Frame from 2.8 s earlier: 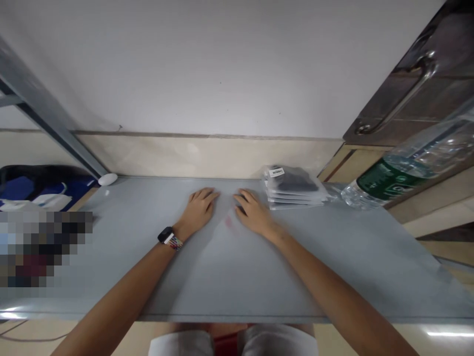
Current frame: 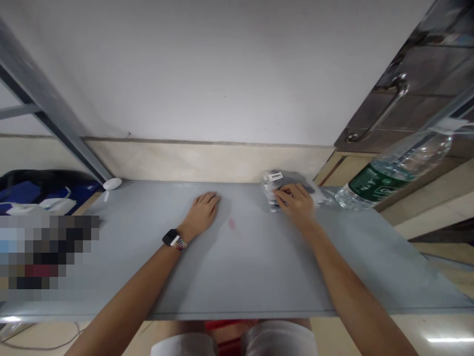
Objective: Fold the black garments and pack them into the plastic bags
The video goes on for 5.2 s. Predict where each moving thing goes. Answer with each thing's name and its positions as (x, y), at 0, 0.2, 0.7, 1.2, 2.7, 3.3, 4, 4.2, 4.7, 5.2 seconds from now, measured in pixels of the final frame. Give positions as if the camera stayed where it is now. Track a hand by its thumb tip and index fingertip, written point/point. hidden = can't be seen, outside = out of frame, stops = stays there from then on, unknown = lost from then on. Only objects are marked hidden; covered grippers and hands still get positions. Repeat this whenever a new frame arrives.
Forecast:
frosted plastic bag with label: (289, 182) (288, 182) (291, 190) (245, 208) (239, 203) (239, 204) (236, 215) (236, 213) (234, 203) (220, 196)
black garment: (292, 182) (291, 182) (293, 192) hidden (236, 205) (235, 215) (234, 221) (236, 220) (234, 221) (214, 241)
left hand: (214, 206)/(221, 197) (214, 206)/(221, 197) (216, 205)/(224, 194) (237, 223)/(243, 221) (221, 205)/(217, 200) (223, 207)/(226, 209) (237, 222)/(236, 215) (240, 247)/(241, 201) (218, 214)/(231, 200) (185, 201)/(199, 182)
right hand: (279, 193)/(273, 193) (280, 192)/(275, 192) (288, 193)/(283, 190) (250, 221)/(242, 223) (262, 200)/(258, 199) (238, 219)/(235, 212) (237, 220)/(233, 216) (243, 218)/(234, 213) (242, 224)/(233, 219) (224, 251)/(216, 248)

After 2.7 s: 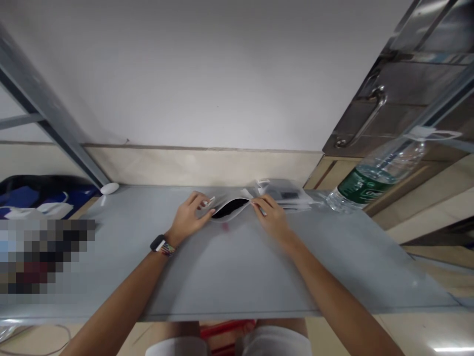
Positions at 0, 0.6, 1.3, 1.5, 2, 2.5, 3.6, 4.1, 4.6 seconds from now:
frosted plastic bag with label: (230, 206) (228, 206) (226, 216) (225, 214) (224, 206) (213, 199) (213, 204) stops
black garment: (230, 208) (228, 217) (227, 223) (229, 223) (226, 223) (207, 243) (228, 234) (221, 231) (225, 259)
left hand: (214, 208)/(211, 203) (216, 210)/(218, 211) (229, 224)/(229, 218) (232, 248)/(233, 204) (212, 217)/(224, 203) (180, 205)/(194, 186) (220, 222)/(227, 210) (220, 203)/(220, 209) (226, 232)/(224, 215)
right hand: (254, 203)/(250, 202) (231, 221)/(228, 214) (231, 223)/(227, 219) (235, 221)/(226, 216) (234, 226)/(225, 221) (216, 253)/(209, 249) (240, 207)/(239, 212) (237, 214)/(236, 203) (250, 226)/(248, 217)

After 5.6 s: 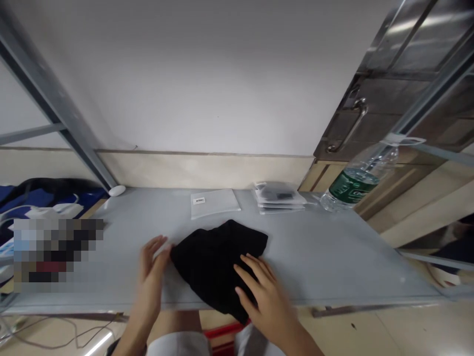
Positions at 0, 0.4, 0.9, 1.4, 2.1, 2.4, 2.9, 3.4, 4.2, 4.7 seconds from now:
black garment: (219, 263) (232, 273) (231, 270) (228, 269) (232, 268) stops
frosted plastic bag with label: (277, 193) (277, 193) (277, 193) (277, 193) (277, 193) (277, 193) (277, 193) (277, 193) (279, 193) (253, 194)
black garment: (278, 193) (278, 193) (278, 193) (278, 193) (278, 193) (278, 193) (278, 193) (278, 193) (278, 194) (253, 195)
right hand: (242, 284)/(233, 265) (243, 280)/(234, 273) (255, 249)/(243, 233) (262, 244)/(261, 231) (246, 243)/(247, 221) (243, 245)/(247, 224) (243, 254)/(246, 228) (246, 247)/(246, 226) (300, 195)/(298, 196) (270, 185)/(266, 187)

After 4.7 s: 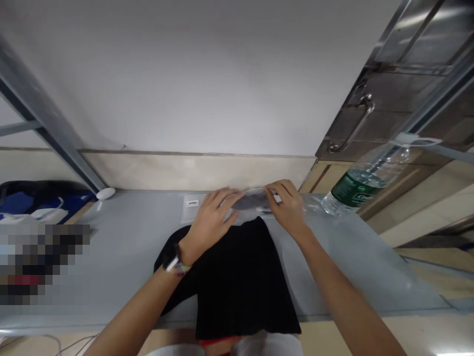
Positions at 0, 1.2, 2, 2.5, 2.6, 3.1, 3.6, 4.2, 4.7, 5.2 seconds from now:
frosted plastic bag with label: (250, 200) (231, 211) (233, 206) (230, 204) (230, 206) (230, 207) (228, 206) (227, 206) stops
black garment: (250, 201) (231, 213) (234, 207) (232, 204) (231, 204) (231, 203) (230, 204) (228, 204) (233, 212) (233, 216)
left hand: (236, 210)/(245, 196) (233, 212)/(234, 213) (212, 198)/(212, 201) (206, 197)/(207, 199) (207, 198)/(208, 200) (213, 202)/(213, 205) (214, 204)/(214, 204) (215, 198)/(216, 200) (227, 211)/(229, 211) (228, 217)/(237, 202)
right hand: (268, 190)/(265, 192) (238, 211)/(233, 214) (254, 196)/(252, 200) (255, 197)/(251, 199) (252, 199)/(248, 197) (244, 207)/(238, 208) (246, 206)/(240, 208) (238, 215)/(233, 219) (237, 214)/(233, 210) (240, 214)/(229, 209)

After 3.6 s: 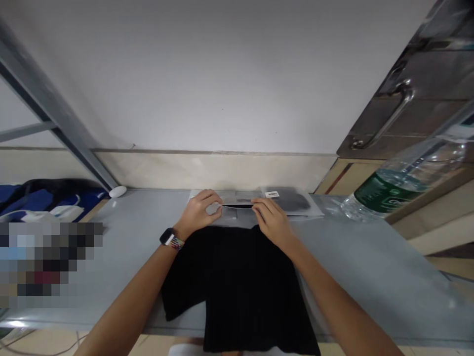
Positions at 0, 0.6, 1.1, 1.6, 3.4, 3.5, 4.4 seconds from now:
frosted plastic bag with label: (238, 208) (236, 208) (237, 209) (235, 212) (207, 200) (208, 200) (217, 205)
black garment: (239, 206) (238, 206) (243, 214) (243, 219) (259, 199) (262, 198) (264, 203)
left hand: (222, 205)/(223, 206) (224, 199)/(225, 201) (236, 214)/(239, 214) (237, 220)/(247, 205) (191, 205)/(205, 193) (191, 206)/(204, 193) (219, 212)/(221, 198)
right hand: (257, 208)/(250, 210) (248, 218)/(243, 222) (246, 216)/(243, 212) (251, 217)/(239, 211) (283, 192)/(286, 191) (286, 192)/(287, 190) (280, 191)/(278, 188)

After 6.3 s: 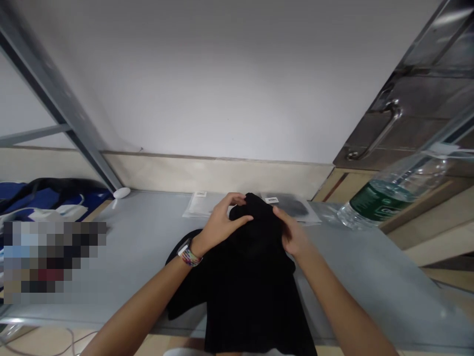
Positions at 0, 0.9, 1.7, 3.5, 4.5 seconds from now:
black garment: (256, 227) (243, 233) (247, 296) outside (241, 271)
left hand: (252, 213)/(249, 199) (206, 163)/(203, 182) (221, 251)/(215, 244) (128, 342)/(149, 322) (209, 235)/(208, 222)

